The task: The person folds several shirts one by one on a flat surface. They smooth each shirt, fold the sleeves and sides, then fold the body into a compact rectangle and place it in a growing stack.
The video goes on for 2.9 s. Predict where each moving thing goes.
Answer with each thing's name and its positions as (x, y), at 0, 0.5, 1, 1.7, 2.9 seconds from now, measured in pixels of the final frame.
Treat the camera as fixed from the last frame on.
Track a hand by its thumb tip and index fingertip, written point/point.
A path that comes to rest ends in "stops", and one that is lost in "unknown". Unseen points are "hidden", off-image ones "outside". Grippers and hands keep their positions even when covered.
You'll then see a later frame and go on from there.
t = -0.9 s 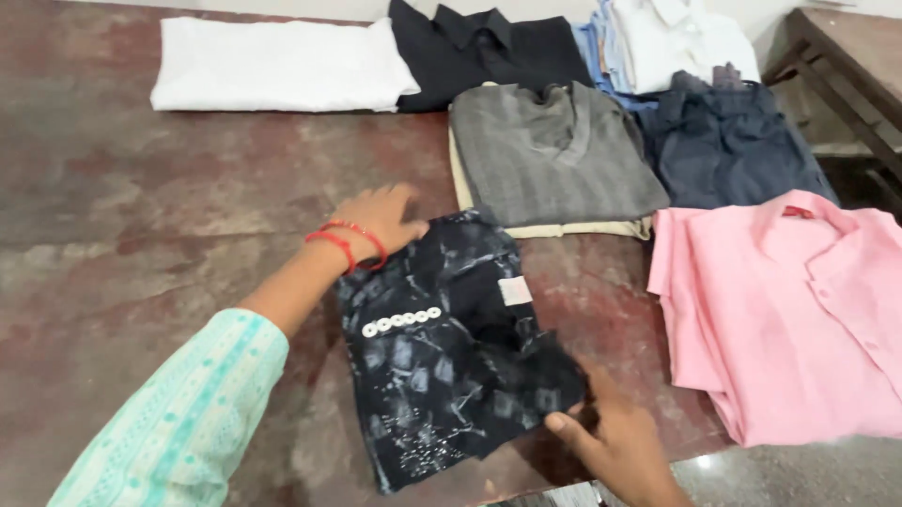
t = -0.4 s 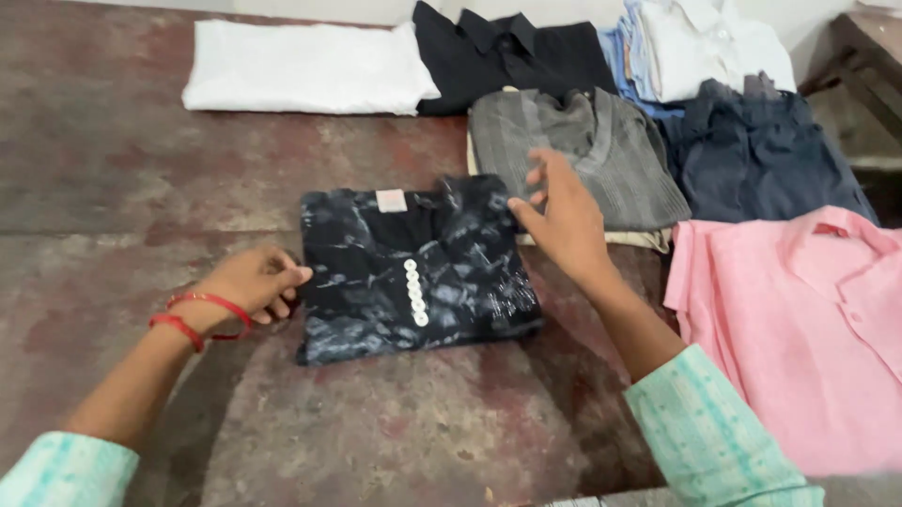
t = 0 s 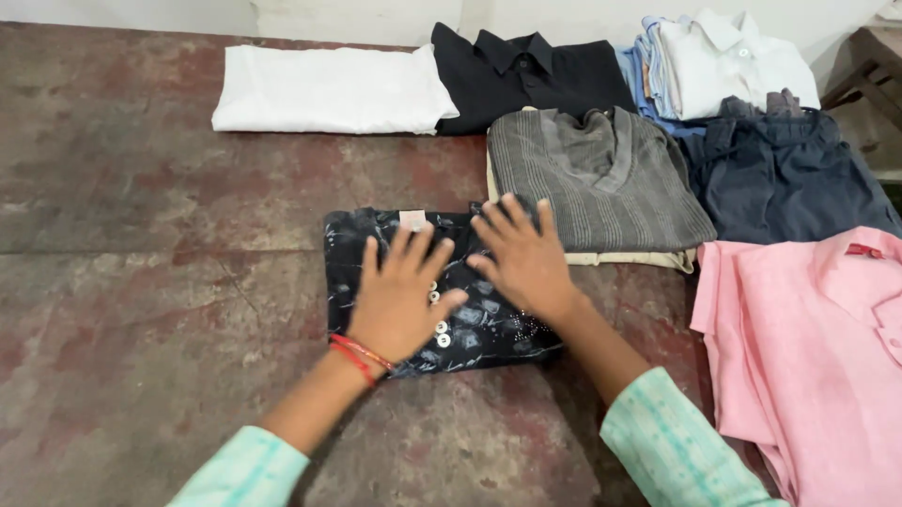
black patterned top with white buttons: (441, 290) (441, 290) (444, 294) (435, 287) (574, 180)
left hand: (453, 296)/(438, 245) (441, 290)/(423, 247) (369, 278)/(332, 278) (356, 274)/(335, 223) (593, 179)/(578, 152)
right hand: (473, 261)/(478, 219) (486, 245)/(495, 206) (524, 295)/(567, 298) (509, 242)/(517, 219) (594, 171)/(617, 138)

